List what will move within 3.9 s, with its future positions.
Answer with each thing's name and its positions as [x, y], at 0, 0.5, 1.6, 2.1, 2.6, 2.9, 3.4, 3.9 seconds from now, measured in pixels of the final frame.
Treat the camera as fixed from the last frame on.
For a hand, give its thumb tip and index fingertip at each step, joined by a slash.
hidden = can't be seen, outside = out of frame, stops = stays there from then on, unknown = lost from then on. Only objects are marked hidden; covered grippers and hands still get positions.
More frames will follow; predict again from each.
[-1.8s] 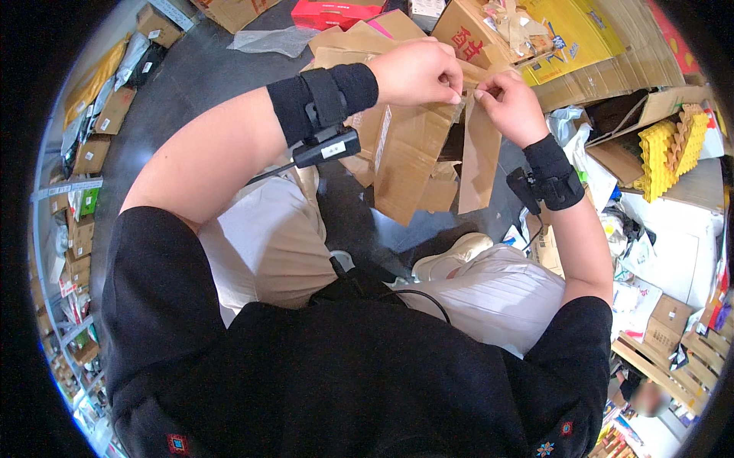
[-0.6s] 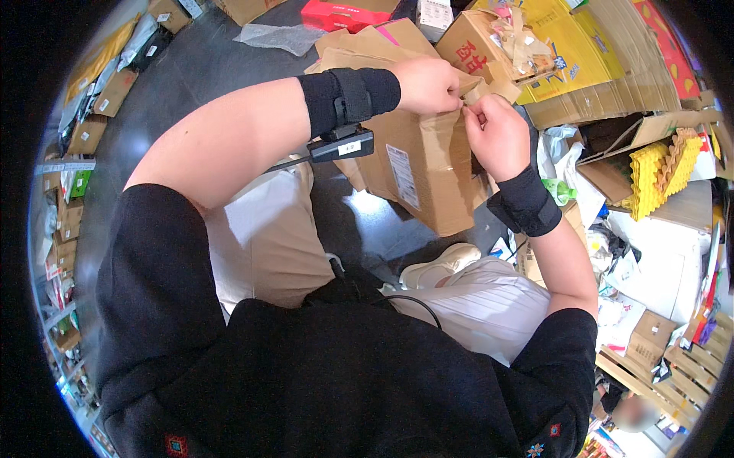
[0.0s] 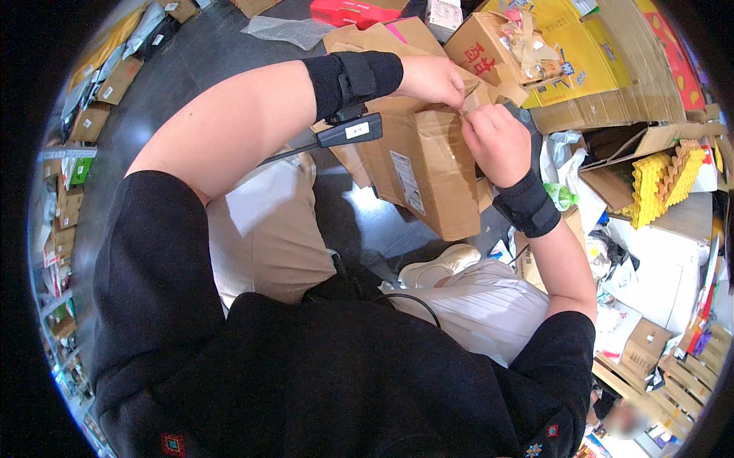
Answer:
brown cardboard box with white shipping label: [429, 163] [432, 164] [428, 162] [429, 163] [427, 164] [427, 161] [428, 169] [415, 142]
left hand: [460, 106]/[454, 109] [460, 102]/[449, 104] [442, 105]/[442, 101] [435, 114]/[442, 105] [442, 104]/[446, 99] [444, 93]/[444, 89] [455, 112]/[447, 99] [437, 56]/[422, 50]
right hand: [466, 124]/[473, 123] [466, 136]/[468, 132] [459, 114]/[465, 109] [462, 116]/[465, 111] [458, 116]/[459, 108] [471, 121]/[471, 114] [476, 126]/[473, 117] [480, 158]/[474, 146]

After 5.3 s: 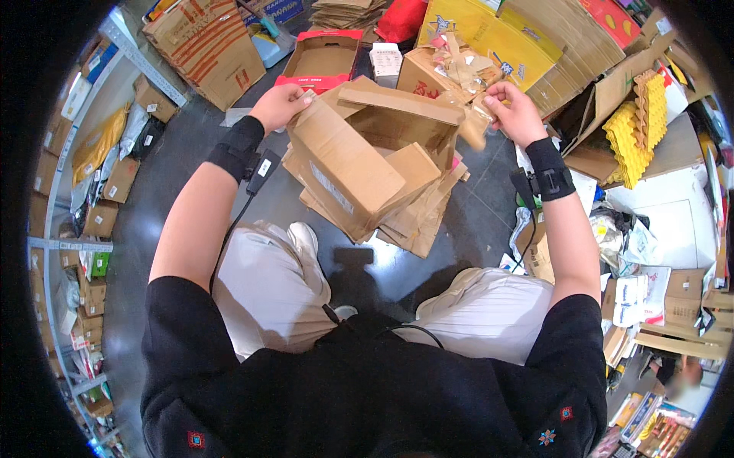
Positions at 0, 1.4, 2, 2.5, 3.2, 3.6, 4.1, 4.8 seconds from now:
brown cardboard box with white shipping label: [373, 155] [317, 141] [321, 140] [318, 142] [321, 139] [319, 140] [354, 153] [357, 192]
strip of brown packing tape: [476, 120] [453, 109] [460, 107] [456, 112] [457, 112] [462, 106] [451, 106] hidden
left hand: [311, 100]/[303, 106] [233, 96]/[238, 101] [241, 96]/[243, 101] [240, 99]/[242, 104] [242, 99]/[245, 103] [254, 93]/[254, 100] [347, 106]/[336, 109] [329, 170]/[366, 125]
right hand: [485, 99]/[487, 94] [452, 97]/[458, 96] [459, 94]/[470, 94] [453, 94]/[482, 98] [459, 100]/[475, 103] [491, 84]/[499, 89] [390, 180]/[390, 144] [448, 189]/[441, 177]

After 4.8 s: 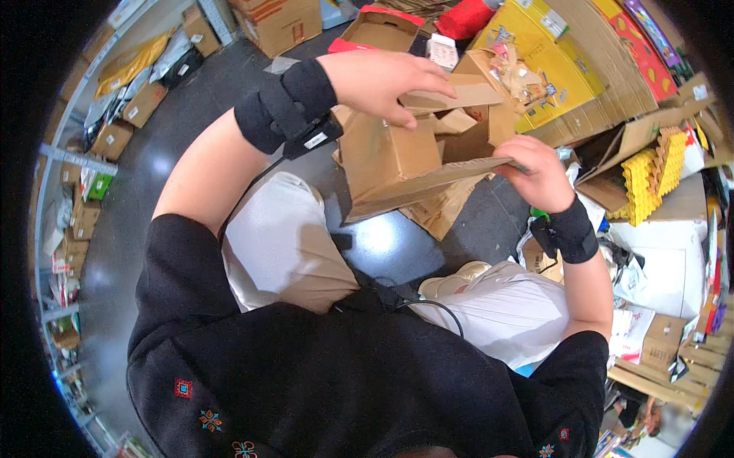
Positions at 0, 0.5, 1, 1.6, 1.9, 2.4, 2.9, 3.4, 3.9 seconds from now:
brown cardboard box with white shipping label: [424, 149] [432, 108] [440, 84] [429, 45] [392, 42] [367, 47] outside outside outside
left hand: [407, 121]/[451, 94] [366, 31]/[408, 8] [354, 88]/[368, 57] [365, 63]/[371, 45] [356, 27]/[350, 2] outside [335, 24]/[328, 4] outside outside
right hand: [501, 169]/[500, 156] [523, 150]/[514, 140] [532, 103]/[521, 90] [519, 20]/[506, 1] [475, 13]/outside [475, 55]/[492, 18] [506, 59]/[499, 26] [520, 58]/[517, 35] [521, 55]/[515, 31]

